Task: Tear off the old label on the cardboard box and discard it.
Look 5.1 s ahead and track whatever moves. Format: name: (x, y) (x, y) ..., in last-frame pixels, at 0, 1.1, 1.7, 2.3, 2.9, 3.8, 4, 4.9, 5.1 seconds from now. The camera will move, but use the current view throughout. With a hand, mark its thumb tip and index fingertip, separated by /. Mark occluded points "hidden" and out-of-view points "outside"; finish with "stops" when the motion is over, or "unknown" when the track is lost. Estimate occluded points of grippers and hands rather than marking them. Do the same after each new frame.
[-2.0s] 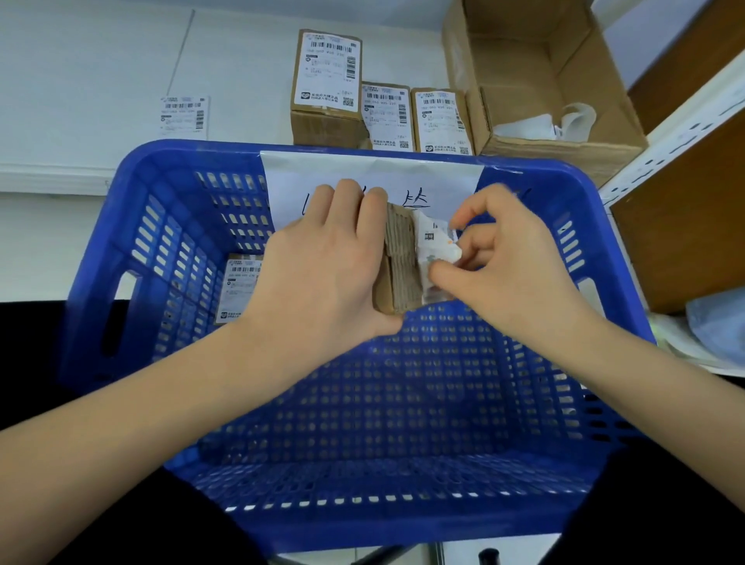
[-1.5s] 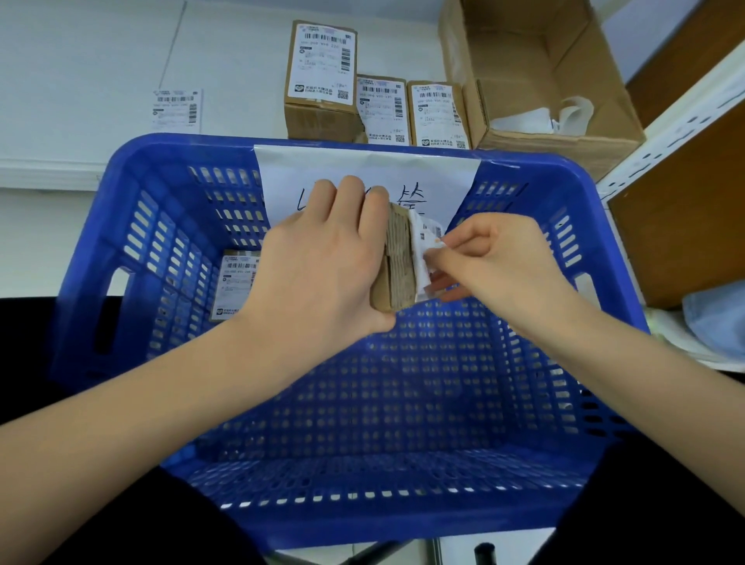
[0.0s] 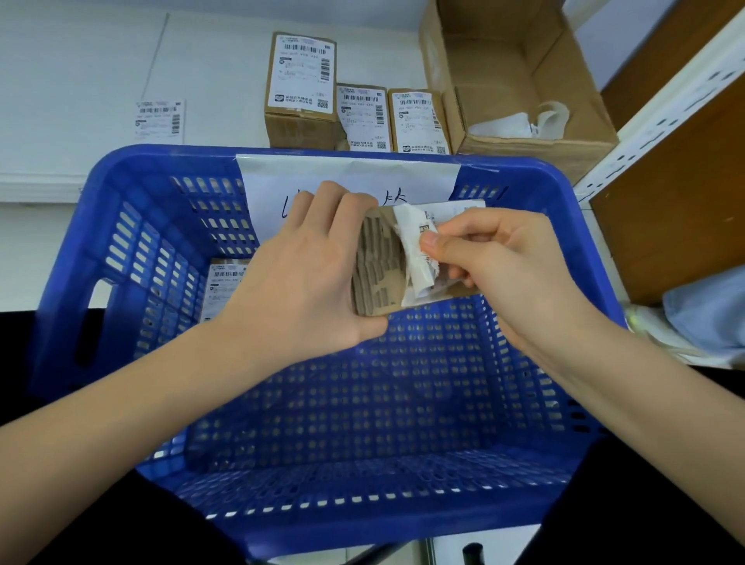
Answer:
small taped cardboard box: (387, 261) (388, 245) (394, 250) (384, 264) (386, 260) (385, 292) (383, 284) (379, 258) (381, 261)
crumpled old shipping label: (419, 247) (441, 231) (447, 232) (419, 251) (424, 245) (399, 262) (399, 262) (442, 241) (448, 245)
left hand: (386, 313)/(368, 213) (386, 303)/(368, 195) (379, 313)/(361, 209) (358, 335)/(342, 241) (365, 326)/(348, 233) (380, 319)/(345, 195) (405, 301)/(340, 215) (413, 286)/(339, 206) (413, 294)/(347, 211)
right hand: (422, 234)/(421, 244) (450, 218)/(454, 228) (460, 210)/(460, 215) (435, 252)/(428, 260) (426, 226)/(421, 226) (387, 254)/(398, 278) (388, 253)/(395, 274) (446, 231)/(451, 244) (455, 233)/(462, 244)

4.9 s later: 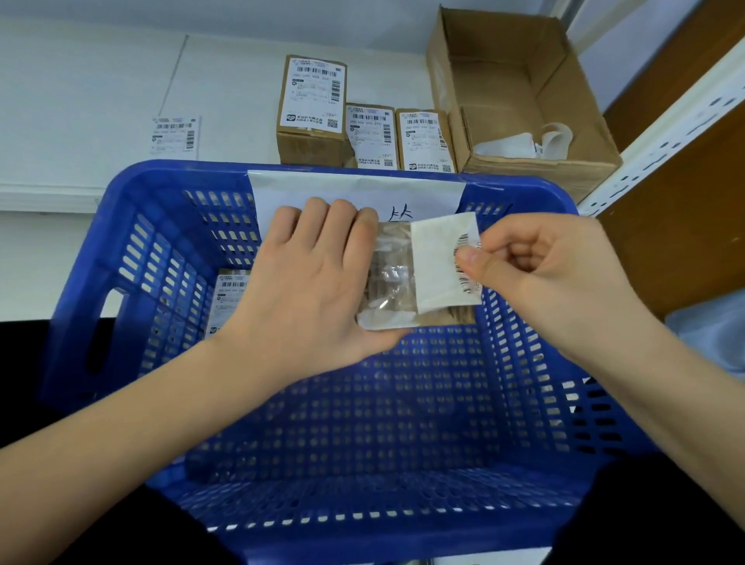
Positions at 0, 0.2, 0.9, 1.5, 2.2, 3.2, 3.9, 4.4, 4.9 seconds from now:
small taped cardboard box: (384, 275) (386, 278) (390, 285) (377, 258) (381, 273) (389, 293) (392, 294) (390, 289) (384, 282)
crumpled old shipping label: (446, 261) (451, 265) (421, 273) (425, 239) (422, 259) (414, 284) (418, 287) (418, 282) (417, 270)
left hand: (416, 303)/(346, 224) (417, 311)/(354, 229) (389, 310)/(341, 242) (389, 284)/(335, 215) (383, 303)/(335, 231) (376, 325)/(339, 259) (383, 323)/(340, 252) (382, 315)/(338, 247) (387, 308)/(336, 243)
right hand: (449, 252)/(455, 264) (458, 254)/(465, 264) (431, 260)/(440, 264) (431, 257)/(437, 248) (429, 248)/(435, 257) (406, 270)/(422, 272) (407, 259)/(409, 275) (413, 253)/(406, 271) (405, 280)/(430, 290)

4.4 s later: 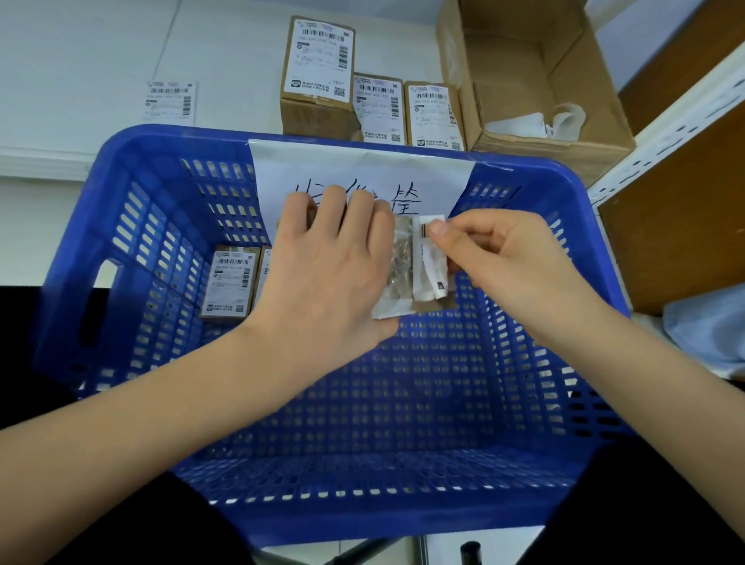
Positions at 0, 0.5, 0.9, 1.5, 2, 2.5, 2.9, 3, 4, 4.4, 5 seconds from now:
small taped cardboard box: (398, 266) (393, 258) (394, 258) (395, 274) (383, 265) (375, 248) (364, 238) (362, 240) (381, 265) (376, 270) (380, 285)
crumpled old shipping label: (430, 259) (428, 246) (427, 249) (418, 258) (428, 251) (472, 200) (466, 216) (464, 217) (500, 195) (432, 242) (427, 253)
left hand: (389, 293)/(346, 220) (395, 285)/(344, 215) (393, 287)/(342, 212) (415, 310)/(366, 235) (409, 315)/(372, 221) (389, 292)/(357, 197) (379, 283)/(342, 193) (378, 281)/(338, 188) (399, 307)/(355, 194) (397, 306)/(357, 197) (393, 305)/(398, 212)
right hand: (426, 227)/(417, 247) (415, 256)/(441, 267) (420, 238)/(432, 258) (410, 250)/(423, 264) (432, 251)/(443, 257) (480, 188)/(489, 208) (489, 195)/(488, 209) (491, 195)/(489, 206) (527, 177)/(533, 190) (456, 224)/(461, 239) (452, 230)/(458, 247)

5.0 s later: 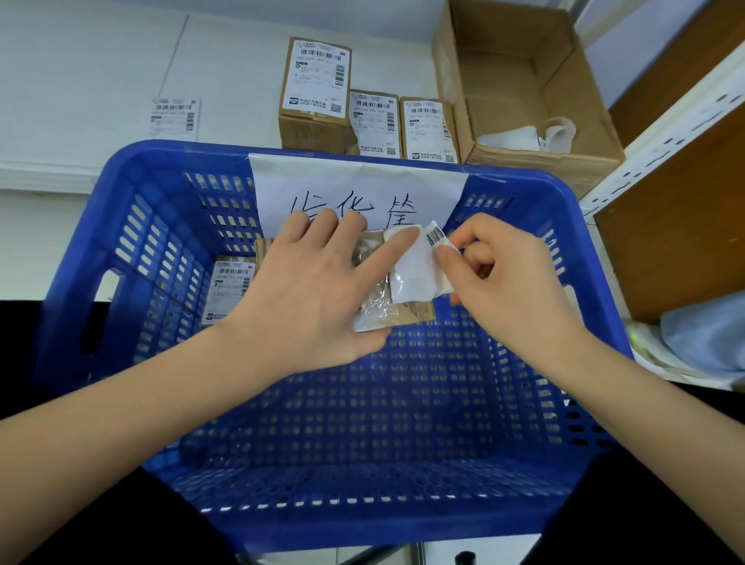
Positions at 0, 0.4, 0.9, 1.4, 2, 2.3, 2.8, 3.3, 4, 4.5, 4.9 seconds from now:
small taped cardboard box: (372, 294) (371, 292) (376, 293) (373, 295) (371, 287) (375, 293) (377, 298) (374, 297) (383, 309) stops
crumpled old shipping label: (418, 263) (420, 252) (442, 254) (449, 236) (447, 226) (446, 237) (449, 241) (447, 239) (440, 254) (442, 244) (453, 239)
left hand: (386, 314)/(390, 224) (389, 305)/(386, 217) (395, 312)/(420, 210) (386, 313)/(404, 231) (384, 307)/(396, 228) (390, 311)/(405, 231) (387, 316)/(407, 235) (383, 314)/(402, 231) (389, 325)/(413, 244) (388, 316)/(409, 235) (397, 316)/(426, 223)
right hand: (442, 241)/(448, 257) (450, 235)/(441, 261) (457, 228)/(457, 233) (470, 214)/(457, 218) (473, 211)/(456, 215) (462, 231)/(447, 224) (454, 217)/(473, 233) (458, 214)/(437, 238) (448, 231)/(449, 244) (440, 235)/(427, 243) (450, 232)/(434, 243)

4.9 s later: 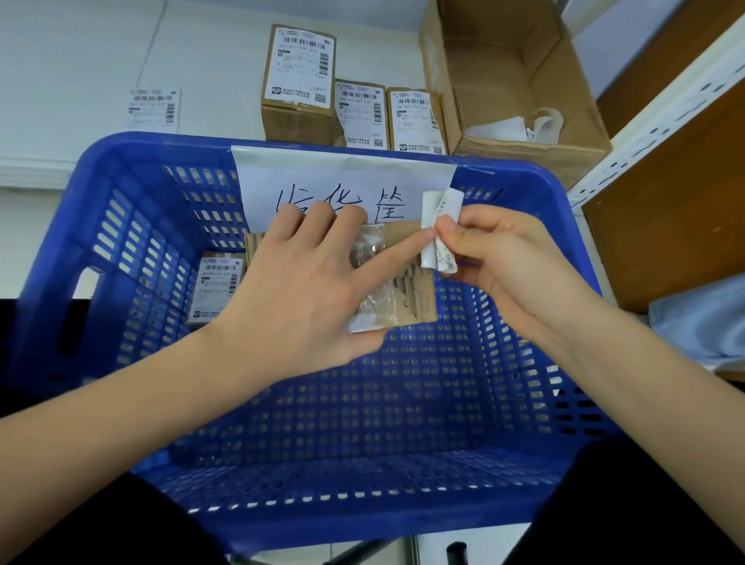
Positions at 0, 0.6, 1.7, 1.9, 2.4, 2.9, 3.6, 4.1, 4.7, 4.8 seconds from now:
small taped cardboard box: (372, 298) (375, 306) (364, 265) (367, 270) (373, 263) (372, 267) (412, 232) (463, 185) (488, 105) (482, 91)
crumpled old shipping label: (440, 231) (444, 245) (413, 247) (411, 254) (385, 233) (391, 251) (453, 180) (513, 139) (579, 80) (585, 79)
left hand: (384, 310)/(412, 215) (383, 318)/(417, 227) (376, 296)/(344, 187) (372, 303)/(342, 196) (368, 295)/(343, 197) (373, 289)/(346, 193) (411, 280)/(388, 163) (462, 240)/(441, 123) (499, 143)/(482, 47) (491, 130)/(480, 36)
right hand: (436, 223)/(421, 235) (446, 202)/(426, 229) (414, 239)/(421, 238) (412, 242)/(428, 252) (416, 257)/(414, 267) (380, 252)/(398, 247) (448, 184)/(451, 173) (512, 140)/(511, 104) (573, 86)/(578, 71) (580, 84)/(586, 72)

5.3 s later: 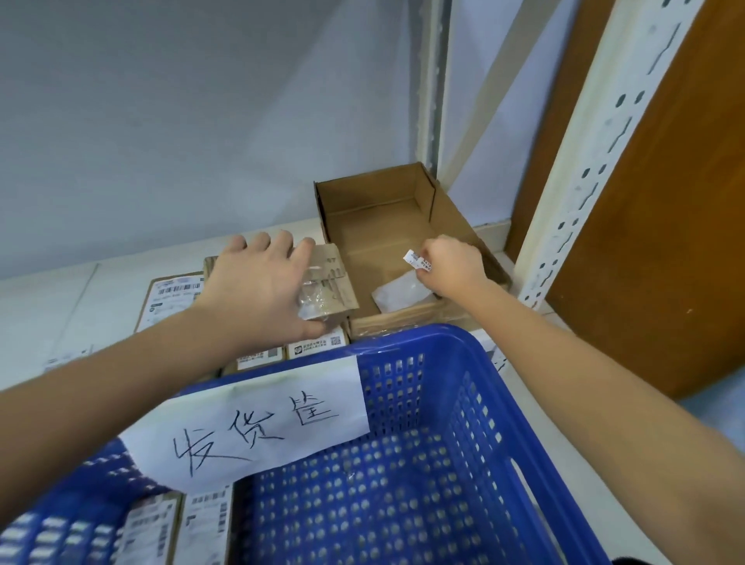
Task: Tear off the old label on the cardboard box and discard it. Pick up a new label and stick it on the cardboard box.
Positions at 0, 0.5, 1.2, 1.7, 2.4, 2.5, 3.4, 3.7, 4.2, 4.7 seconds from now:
small taped cardboard box: (312, 287) (311, 301) (245, 359) (91, 489) outside outside (26, 341) (59, 341) (63, 347) outside
crumpled old shipping label: (417, 261) (416, 284) stops
flat new shipping label: (67, 360) (67, 360) (67, 360) (67, 360) (67, 360) (67, 360) (60, 385) (76, 380) (78, 377) outside
left hand: (343, 317)/(304, 244) (335, 338)/(293, 278) (273, 426)/(241, 279) outside/(77, 378) outside outside (4, 403)/outside (36, 403)/(3, 402) (34, 417)/(7, 411) outside
right hand: (419, 267)/(425, 259) (416, 257)/(418, 242) (273, 413)/(258, 287) (152, 553)/(151, 376) outside outside outside/(46, 292) (35, 364)/(67, 296) (49, 372)/(63, 301) outside

